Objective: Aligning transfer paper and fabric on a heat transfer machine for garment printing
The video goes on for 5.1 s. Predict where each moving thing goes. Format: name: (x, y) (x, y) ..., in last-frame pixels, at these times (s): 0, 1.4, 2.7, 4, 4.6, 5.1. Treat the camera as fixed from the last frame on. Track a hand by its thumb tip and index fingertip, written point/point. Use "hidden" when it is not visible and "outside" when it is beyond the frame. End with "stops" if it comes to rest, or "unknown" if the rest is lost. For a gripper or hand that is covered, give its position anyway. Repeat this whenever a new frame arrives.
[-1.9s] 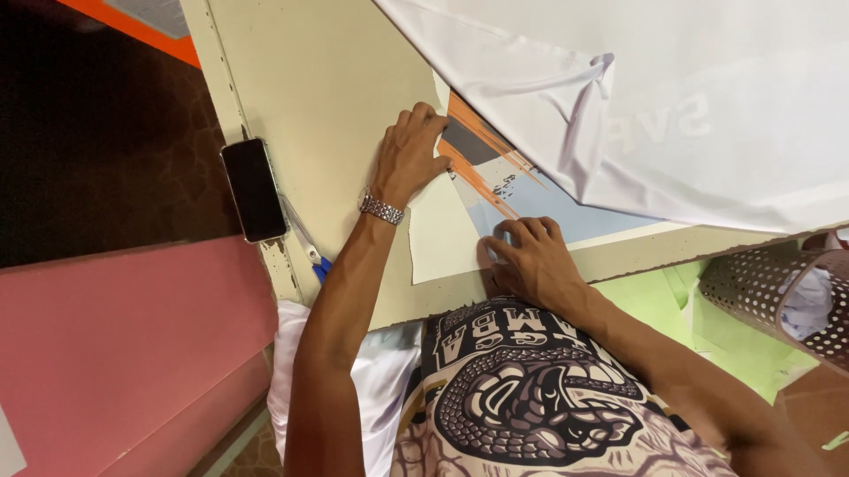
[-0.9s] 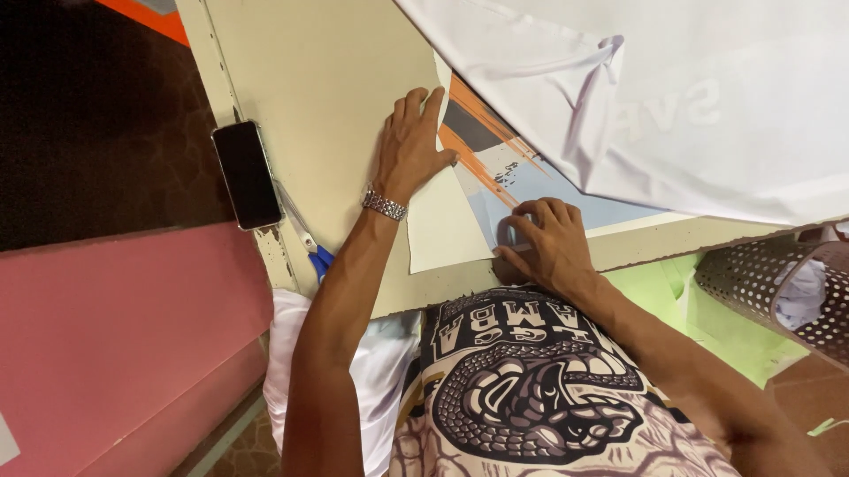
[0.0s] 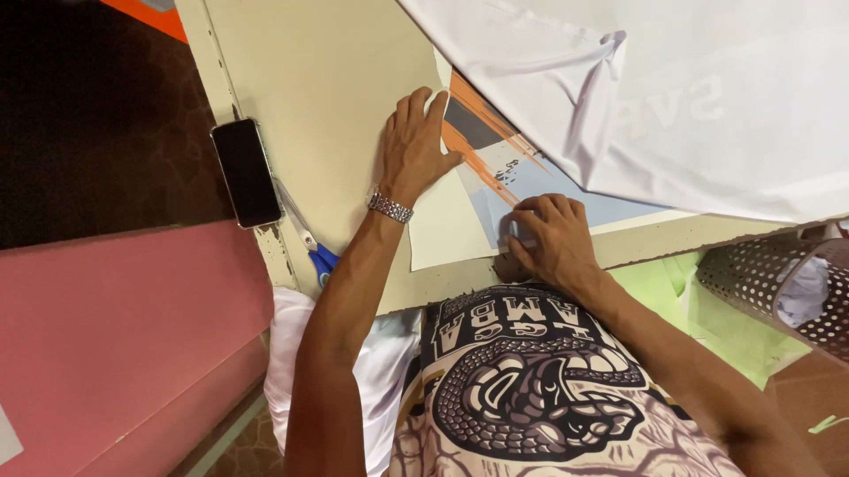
large white fabric sheet: (677, 80) (678, 82) (676, 80) outside outside outside
torn piece of printed transfer paper: (444, 196) (437, 165) (436, 163) (437, 194) stops
left hand: (460, 156)/(445, 95) (489, 245)/(482, 190) (495, 247)/(483, 189) outside outside outside
right hand: (506, 239)/(509, 218) (602, 139)/(613, 125) (614, 134)/(620, 123) (509, 124)/(562, 74) (566, 92)/(566, 90) (489, 222)/(475, 206)

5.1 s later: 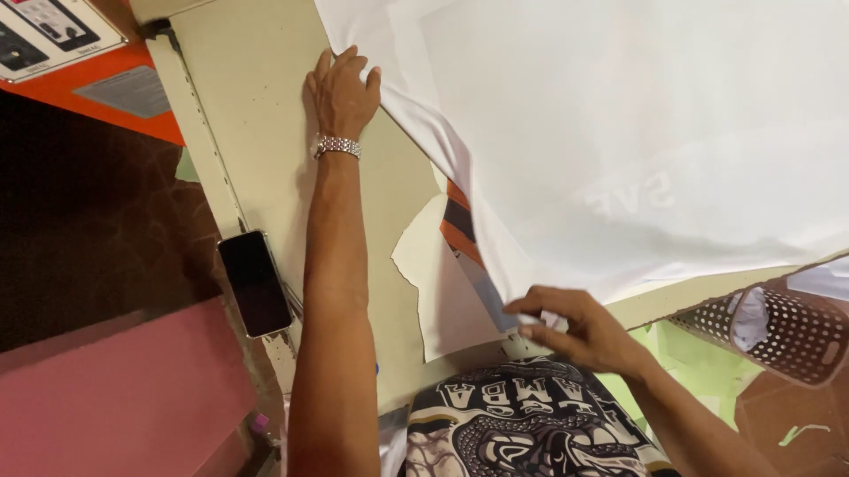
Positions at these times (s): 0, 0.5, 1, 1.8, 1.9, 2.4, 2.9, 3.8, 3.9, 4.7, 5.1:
large white fabric sheet: (617, 133) (603, 135) (590, 145) (525, 229) (526, 234) (526, 233) (529, 241) (608, 182) (613, 183) (600, 182) (595, 190)
left hand: (375, 71)/(366, 62) (369, 84)/(365, 60) (352, 139)/(351, 131) (474, 307)/(433, 255) (464, 301)/(435, 259) (466, 312)/(448, 267) (491, 316)/(461, 263) (421, 245)/(393, 221) (437, 217)/(426, 188) (416, 201)/(391, 172) (435, 252)/(421, 222)
right hand: (524, 331)/(506, 314) (552, 329)/(526, 319) (540, 364)/(520, 356) (544, 325)/(524, 329) (540, 320)/(526, 325) (549, 310)/(536, 309) (530, 345)/(514, 339) (506, 316)/(495, 303) (505, 314)/(496, 300) (510, 341)/(493, 313) (514, 330)/(500, 307)

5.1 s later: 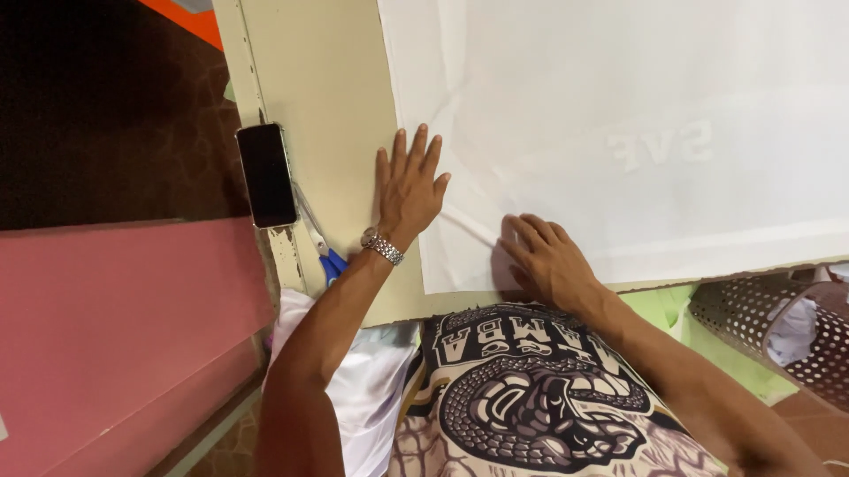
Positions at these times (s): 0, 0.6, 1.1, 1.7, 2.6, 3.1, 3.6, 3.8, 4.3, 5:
large white fabric sheet: (630, 126) (634, 139) (638, 143) (643, 129) (628, 98) (635, 106) (627, 93) (644, 73) (624, 93) (615, 112)
left hand: (446, 174)/(438, 141) (428, 217)/(398, 192) (426, 262)/(417, 262) (436, 276)/(434, 276) (428, 289)/(429, 287) (436, 288)/(442, 286) (409, 116)/(416, 85) (408, 79)/(427, 40) (410, 226)/(404, 225) (459, 272)/(450, 265)
right hand: (514, 269)/(504, 243) (543, 290)/(533, 269) (582, 282)/(569, 265) (584, 273)/(570, 258) (489, 218)/(475, 205) (461, 279)/(457, 275) (467, 271)/(451, 274) (472, 268)/(456, 268) (473, 260)/(456, 257) (473, 279)/(452, 272)

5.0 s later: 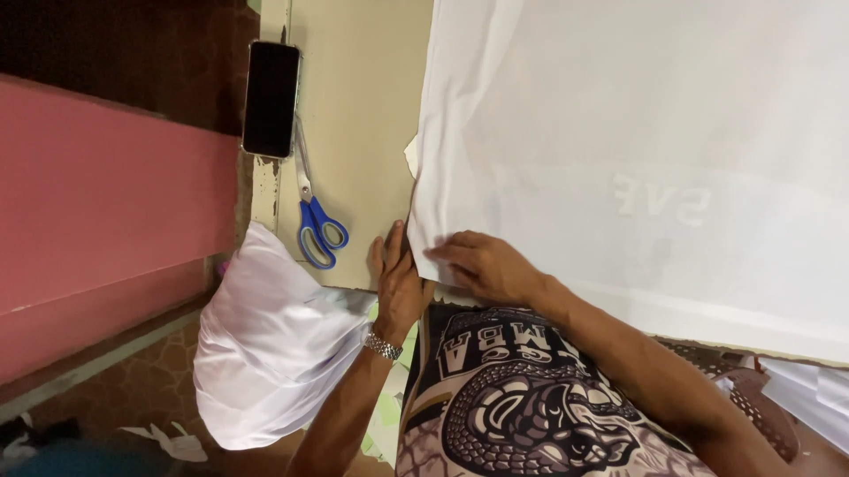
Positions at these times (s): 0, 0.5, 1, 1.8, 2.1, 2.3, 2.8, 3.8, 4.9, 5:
large white fabric sheet: (637, 152) (619, 170) (620, 183) (612, 185) (612, 186) (612, 186) (610, 186) (609, 186) (570, 186) (563, 190)
torn piece of printed transfer paper: (411, 156) (410, 158) (409, 155) (407, 152) (407, 151) (406, 152) (406, 149) (406, 143) (409, 206) (412, 214)
left hand: (433, 260)/(427, 250) (438, 250)/(426, 230) (427, 249)/(419, 229) (419, 249)/(413, 225) (419, 246)/(411, 232) (420, 245)/(410, 226) (418, 244)/(407, 227) (406, 239)/(407, 231) (415, 239)/(402, 221) (413, 238)/(400, 220)
right hand: (446, 271)/(428, 258) (532, 268)/(535, 237) (530, 271)/(533, 240) (509, 283)/(501, 264) (509, 284)/(499, 267) (507, 284)/(499, 267) (507, 286)/(502, 270) (504, 285)/(497, 270) (457, 249)/(459, 239) (485, 221)/(485, 215)

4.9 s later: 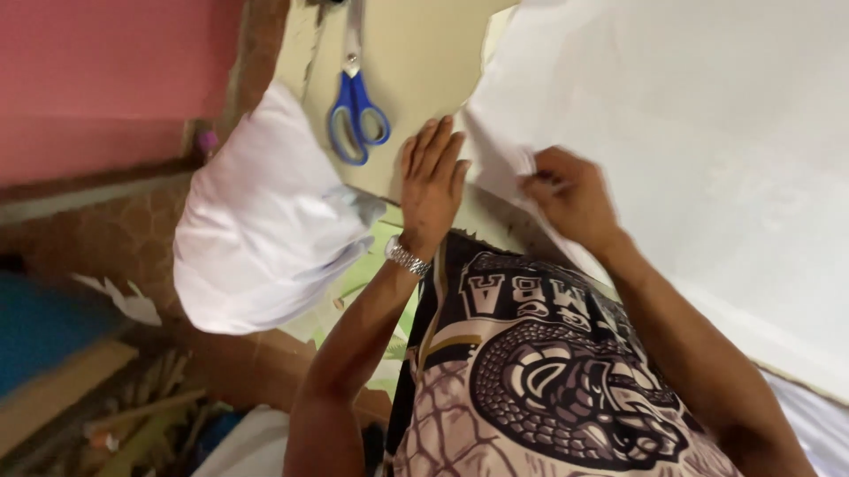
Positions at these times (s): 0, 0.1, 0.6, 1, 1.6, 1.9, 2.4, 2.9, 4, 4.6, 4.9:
large white fabric sheet: (690, 146) (674, 148) (709, 160) (710, 159) (710, 161) (711, 160) (713, 160) (734, 157) (765, 141) (785, 111) (800, 113)
torn piece of printed transfer paper: (476, 117) (477, 128) (490, 130) (489, 127) (490, 122) (490, 122) (487, 122) (486, 121) (476, 95) (502, 65) (518, 78)
left hand: (471, 158)/(463, 133) (471, 156)/(463, 130) (510, 197)/(492, 158) (510, 190)/(488, 159) (523, 196)/(493, 151) (523, 201)/(496, 152) (524, 203)/(495, 153) (522, 202)/(505, 155) (507, 193)/(490, 157) (501, 194)/(490, 158) (507, 200)/(498, 151)
right hand: (519, 183)/(524, 173) (559, 160)/(562, 153) (575, 150)/(585, 143) (578, 149)/(584, 145) (576, 148)/(585, 148) (578, 148)/(585, 148) (577, 148)/(585, 148) (552, 169)/(550, 166) (612, 14)/outside outside (686, 24)/(674, 33)

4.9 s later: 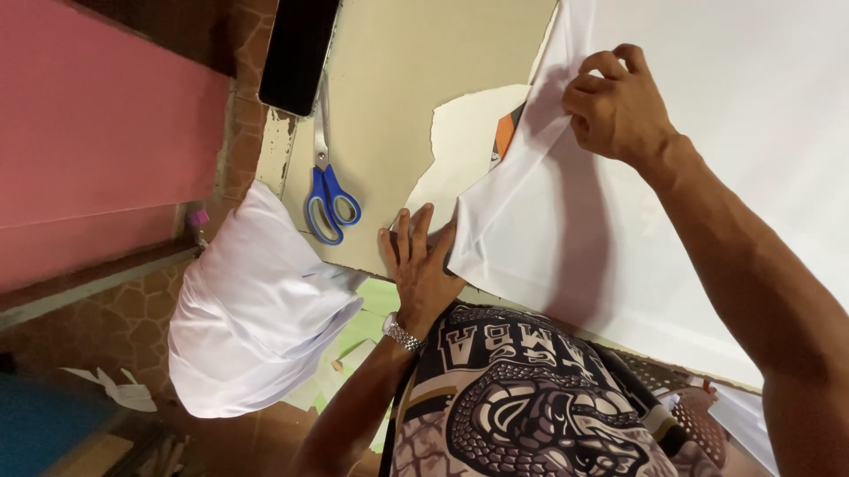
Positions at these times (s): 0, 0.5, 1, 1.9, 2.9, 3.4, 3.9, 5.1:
right hand: (593, 103)/(584, 111) (561, 111)/(541, 97) (557, 115)/(526, 91) (560, 122)/(521, 90) (541, 141)/(514, 113) (544, 135)/(525, 101) (541, 136)/(526, 102) (533, 146)/(510, 117)

